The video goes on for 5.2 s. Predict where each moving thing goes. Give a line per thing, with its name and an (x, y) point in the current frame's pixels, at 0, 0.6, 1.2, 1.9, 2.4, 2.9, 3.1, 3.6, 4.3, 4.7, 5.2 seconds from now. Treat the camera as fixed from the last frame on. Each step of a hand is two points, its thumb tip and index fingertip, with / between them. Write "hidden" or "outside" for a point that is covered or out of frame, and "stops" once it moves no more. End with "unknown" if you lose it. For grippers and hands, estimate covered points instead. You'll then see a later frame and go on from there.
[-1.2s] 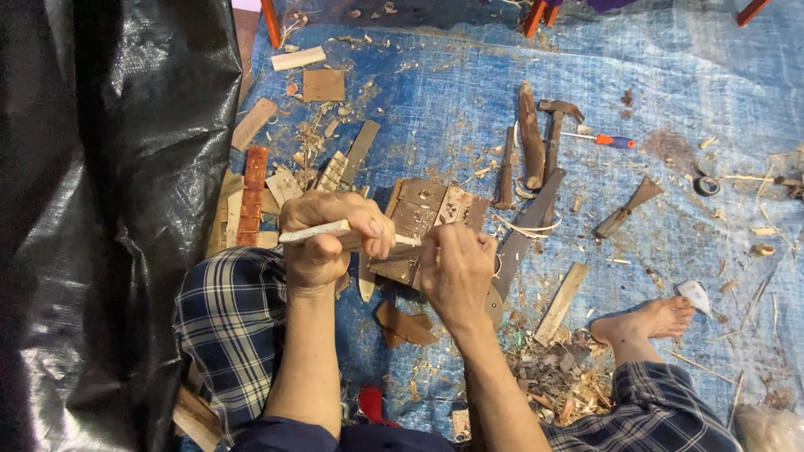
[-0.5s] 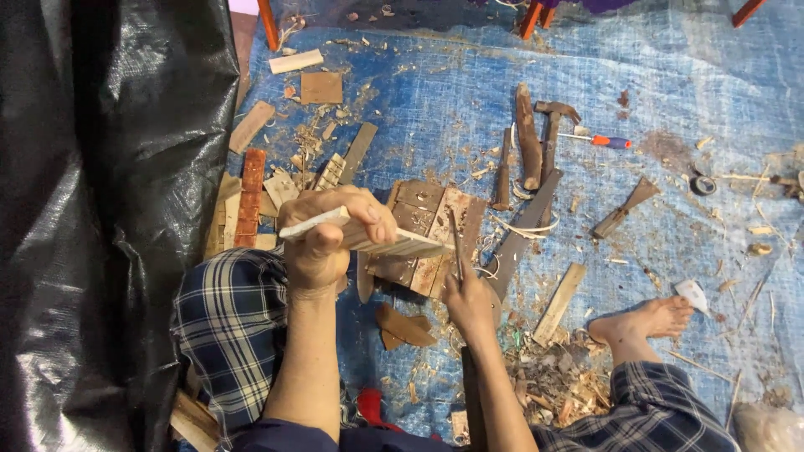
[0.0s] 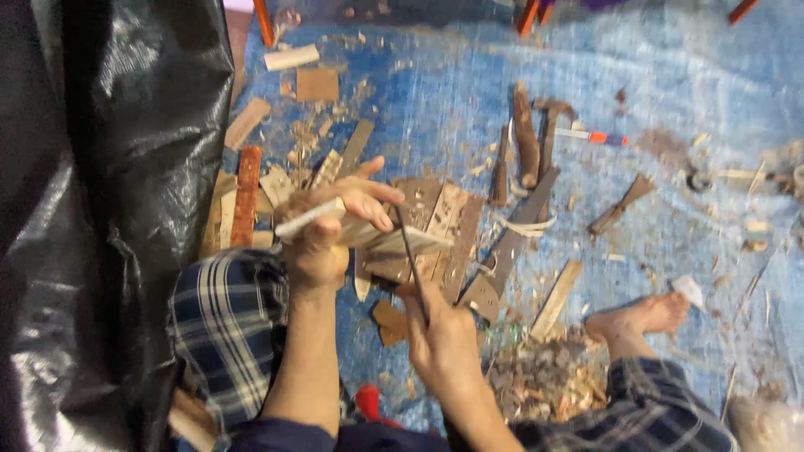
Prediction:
long pale wooden plank: (362, 235) (366, 239) (336, 198) (283, 231) (257, 221) (267, 215) (266, 185) (273, 196) (269, 204) (271, 202) (268, 211)
curved billhook knife with long dark handle: (420, 291) (422, 280) (431, 279) (430, 292) (439, 285) (482, 288) (472, 288) (437, 294) (430, 297) (447, 289) (433, 294)
left hand: (332, 225)/(372, 221) (321, 229)/(352, 216) (391, 217)/(404, 212) (310, 240)/(342, 227) (247, 228)/(310, 215) (209, 203)/(266, 184) (313, 204)/(351, 159) (330, 216)/(377, 205) (325, 221)/(374, 205) (309, 220)/(363, 202) (327, 229)/(377, 207)
right hand: (412, 305)/(403, 288) (417, 291)/(415, 281) (427, 290)/(424, 288) (433, 293)/(428, 271) (432, 290)/(422, 283) (461, 283)/(463, 260) (450, 290)/(451, 258) (429, 298)/(417, 291) (428, 300)/(414, 296) (438, 290)/(427, 287) (426, 297)/(413, 292)

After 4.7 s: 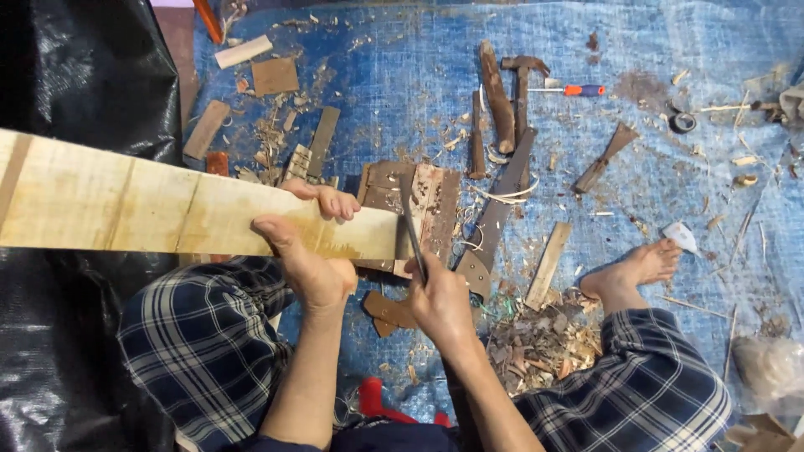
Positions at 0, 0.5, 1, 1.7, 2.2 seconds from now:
long pale wooden plank: (201, 215) (199, 225) (205, 217) (229, 159) (287, 160)
curved billhook knife with long dark handle: (422, 271) (409, 278) (426, 269) (447, 269) (446, 266)
left hand: (246, 228)/(308, 198) (267, 234)/(326, 201) (259, 230)/(321, 197) (334, 203)/(358, 182) (333, 184)/(335, 153)
right hand: (412, 274)/(402, 272) (402, 283)/(389, 279) (416, 278)/(405, 274) (438, 283)/(429, 280) (436, 280)/(428, 277)

